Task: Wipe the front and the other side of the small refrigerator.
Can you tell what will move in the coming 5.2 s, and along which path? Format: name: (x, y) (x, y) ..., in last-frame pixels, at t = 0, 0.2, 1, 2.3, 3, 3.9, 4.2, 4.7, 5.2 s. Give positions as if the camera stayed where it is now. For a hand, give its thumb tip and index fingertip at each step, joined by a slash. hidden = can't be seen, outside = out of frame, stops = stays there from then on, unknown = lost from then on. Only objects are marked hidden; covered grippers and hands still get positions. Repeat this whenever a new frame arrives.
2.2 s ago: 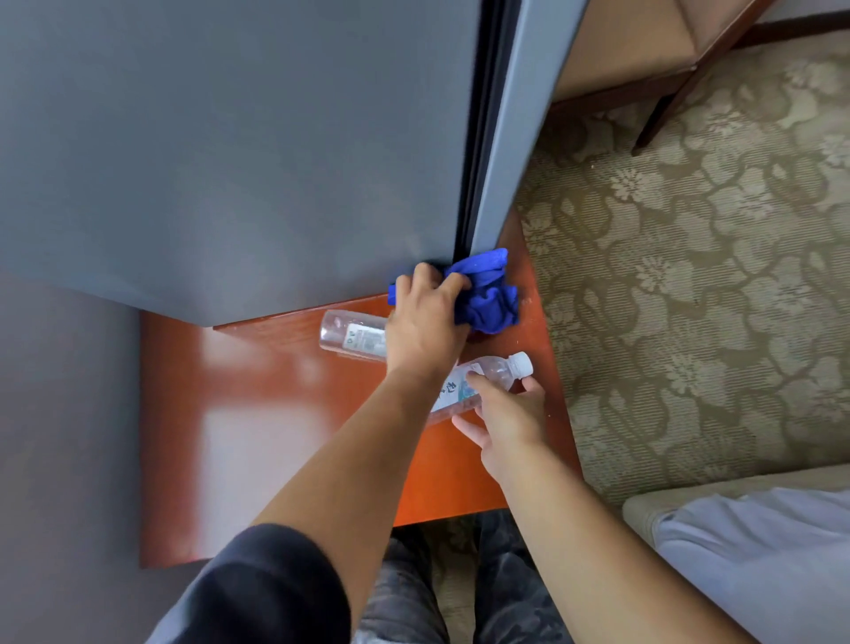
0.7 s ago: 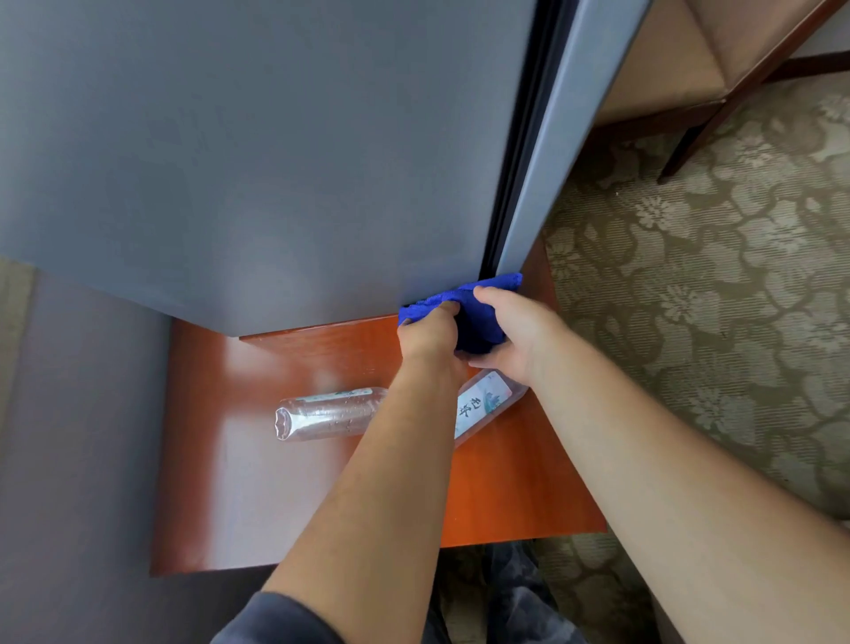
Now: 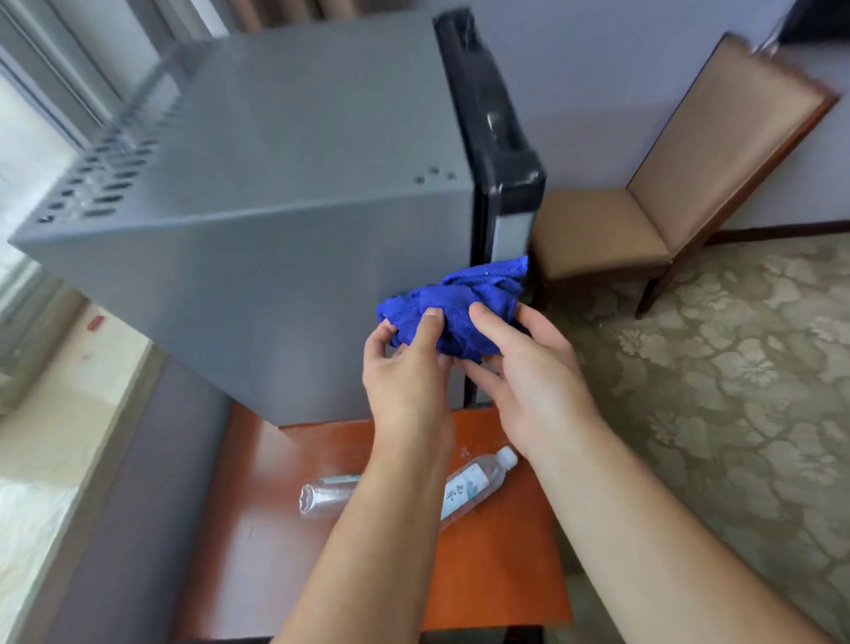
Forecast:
blue rag: (454, 308) (460, 224) (241, 134) (509, 148) (436, 58) outside (223, 2) (338, 52) (729, 68)
left hand: (435, 312)/(410, 310) (437, 229)/(393, 216) (206, 149)/(191, 72) (478, 139)/(482, 96) (414, 52)/(406, 46) outside (201, 29)/(199, 39) (308, 151)/(302, 157) (654, 98)/(502, 124)
right hand: (473, 312)/(477, 296) (482, 242)/(483, 215) (262, 162)/(230, 63) (530, 171)/(499, 97) (443, 69)/(428, 15) outside (239, 20)/(184, 4) (332, 116)/(270, 99) (611, 166)/(538, 105)

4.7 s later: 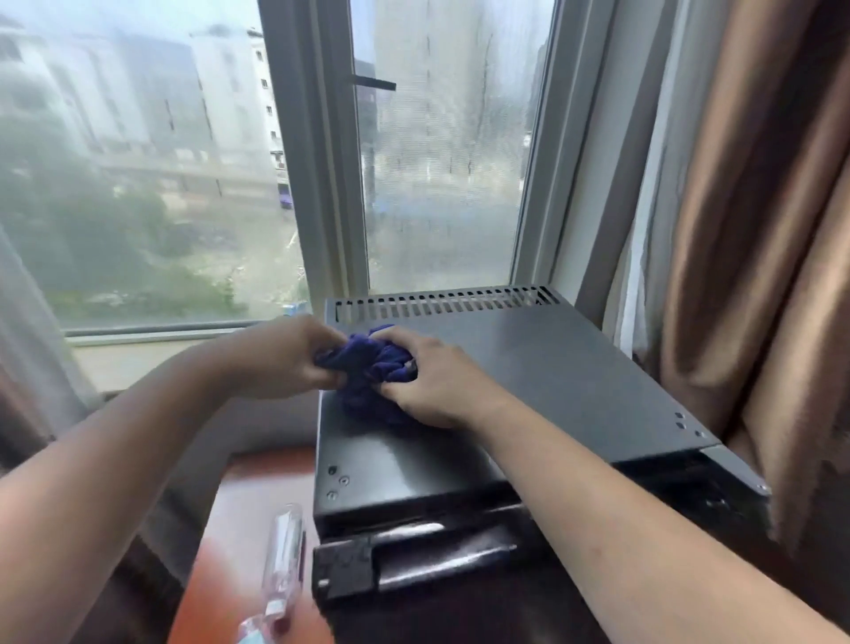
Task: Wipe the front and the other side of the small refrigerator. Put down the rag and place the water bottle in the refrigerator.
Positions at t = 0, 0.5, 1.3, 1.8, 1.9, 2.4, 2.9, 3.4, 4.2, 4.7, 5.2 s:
blue rag: (369, 372) (79, 587) (201, 594) (212, 600) stops
clear water bottle with white cap: (283, 558) (283, 558) (283, 558) (283, 558) (283, 558) (310, 546) outside outside outside outside outside
black mini refrigerator door: (511, 591) (511, 591) (511, 591) (511, 591) (511, 591) (511, 591) (511, 591) (511, 591) outside outside outside
left hand: (337, 388)/(322, 386) (55, 545)/(113, 454) (196, 596)/(207, 564) (245, 577)/(267, 536) (267, 583)/(307, 555) (316, 585)/(333, 560) outside/(257, 592) outside outside outside outside
right hand: (376, 392)/(362, 353) (103, 567)/(128, 477) outside/(283, 598) outside outside outside outside outside outside outside outside

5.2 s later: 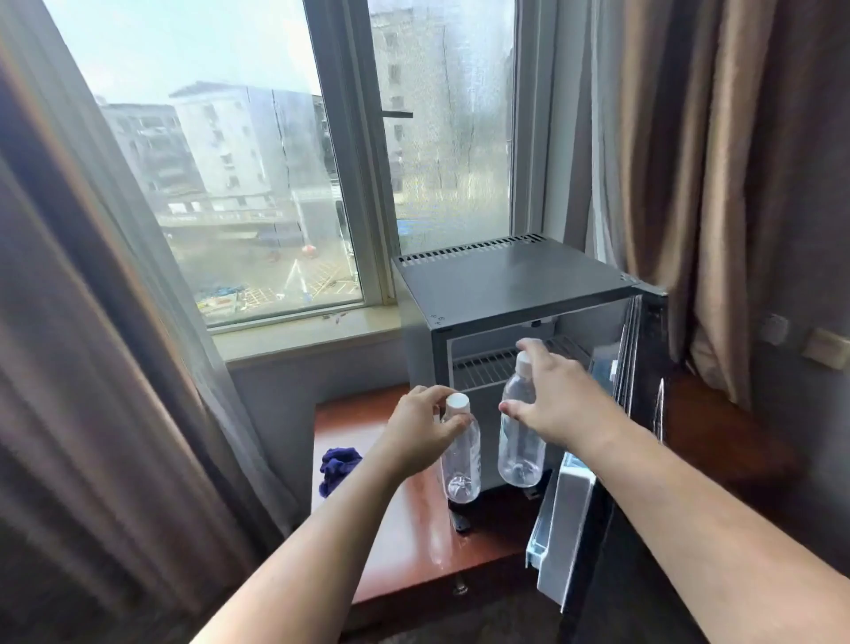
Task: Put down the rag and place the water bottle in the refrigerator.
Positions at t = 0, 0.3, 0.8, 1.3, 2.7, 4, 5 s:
clear water bottle with white cap: (522, 425) (557, 434) (580, 424) (528, 411) (509, 395) (659, 445) hidden
clear water bottle with white cap: (461, 451) (486, 431) (507, 432) (492, 415) (480, 397) (627, 451) hidden
black mini refrigerator door: (611, 471) (630, 461) (678, 477) (678, 477) (678, 477) (754, 504) (559, 406)
left hand: (471, 417)/(463, 401) (494, 402)/(483, 387) (510, 411)/(507, 400) (499, 414)/(497, 407) (488, 413)/(460, 390) (835, 445)/(785, 414) (452, 360)/(465, 346)
right hand: (502, 410)/(519, 355) (539, 412)/(551, 376) (561, 398)/(579, 392) (527, 413)/(535, 402) (513, 394)/(516, 392) (837, 436)/(831, 437) (514, 360)/(493, 352)

